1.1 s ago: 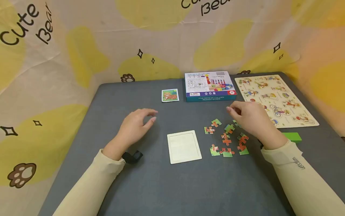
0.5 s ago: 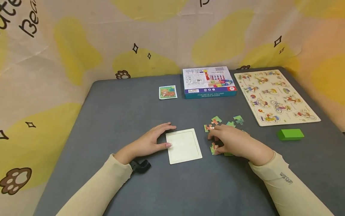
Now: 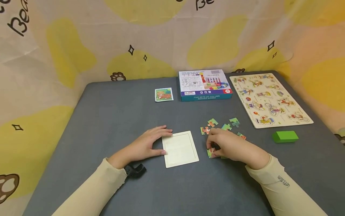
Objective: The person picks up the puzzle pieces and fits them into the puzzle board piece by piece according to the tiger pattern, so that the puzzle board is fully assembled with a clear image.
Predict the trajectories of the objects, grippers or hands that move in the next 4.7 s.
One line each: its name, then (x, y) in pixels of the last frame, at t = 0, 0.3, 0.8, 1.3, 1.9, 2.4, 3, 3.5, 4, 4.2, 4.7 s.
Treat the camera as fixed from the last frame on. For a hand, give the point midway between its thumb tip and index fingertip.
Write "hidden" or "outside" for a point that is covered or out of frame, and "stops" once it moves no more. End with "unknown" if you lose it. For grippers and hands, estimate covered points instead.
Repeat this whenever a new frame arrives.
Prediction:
light green corner puzzle piece with tiger paw: (211, 153) (211, 152) (205, 142) (187, 149) (178, 156) (175, 157) stops
right hand: (208, 155) (208, 154) (201, 145) (185, 149) (175, 155) (178, 158) (173, 163) (173, 164) (208, 125) (209, 124) (212, 124)

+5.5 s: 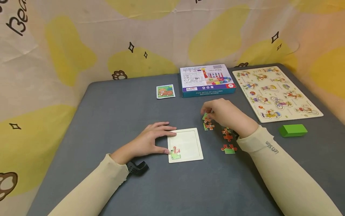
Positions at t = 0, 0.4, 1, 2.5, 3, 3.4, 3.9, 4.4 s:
green corner puzzle piece with orange tip: (206, 117) (189, 133) (186, 136) (172, 135) (172, 135) (172, 135) (174, 135) (175, 134)
edge puzzle piece with tiger face: (209, 126) (209, 126) (209, 126) (209, 126) (207, 126) (207, 128) (196, 129) (178, 140)
left hand: (171, 144) (172, 142) (171, 141) (171, 138) stops
right hand: (202, 116) (186, 132) (187, 140) (175, 139) (205, 128) (207, 130) (194, 133) (176, 139)

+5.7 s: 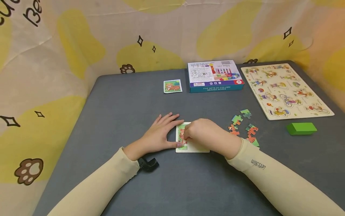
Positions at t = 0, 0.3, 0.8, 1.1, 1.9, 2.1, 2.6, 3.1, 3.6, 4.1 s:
green and teal corner puzzle piece: (246, 113) (246, 113) (246, 113) (246, 114) (245, 114) (247, 113) (219, 111) (200, 128) (198, 127) (197, 126)
right hand: (187, 141) (183, 141) (190, 134) (237, 115) (247, 114) (248, 114) (219, 111) (198, 127) (201, 136) (201, 137)

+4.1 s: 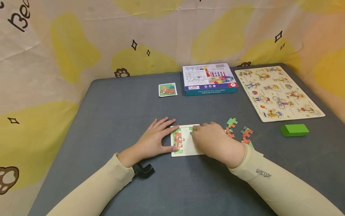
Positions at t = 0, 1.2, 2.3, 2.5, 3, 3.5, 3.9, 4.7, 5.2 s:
green edge puzzle piece with tiger stripes: (232, 122) (232, 122) (231, 123) (233, 123) (236, 125) (209, 119) (186, 126) (184, 129) (184, 129)
right hand: (197, 140) (194, 140) (230, 124) (231, 124) (236, 125) (207, 122) (185, 128) stops

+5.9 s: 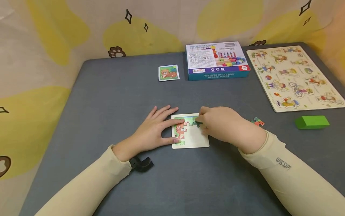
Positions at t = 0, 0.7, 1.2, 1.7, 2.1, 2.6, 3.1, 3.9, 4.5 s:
orange puzzle piece with grass edge: (237, 141) (237, 141) (237, 141) (237, 141) (236, 141) (236, 143) (205, 124) (195, 133) (187, 139)
right hand: (198, 127) (198, 126) (200, 127) (216, 128) (237, 142) (234, 144) (204, 128) (194, 131) (188, 138)

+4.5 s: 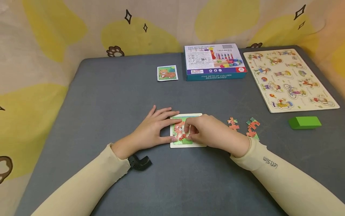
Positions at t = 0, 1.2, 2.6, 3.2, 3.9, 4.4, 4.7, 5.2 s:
orange puzzle piece with grass edge: (185, 139) (188, 124) (184, 136) (187, 138) stops
right hand: (186, 138) (189, 128) (186, 135) (187, 137) (186, 144) (188, 143) (215, 126) (233, 126)

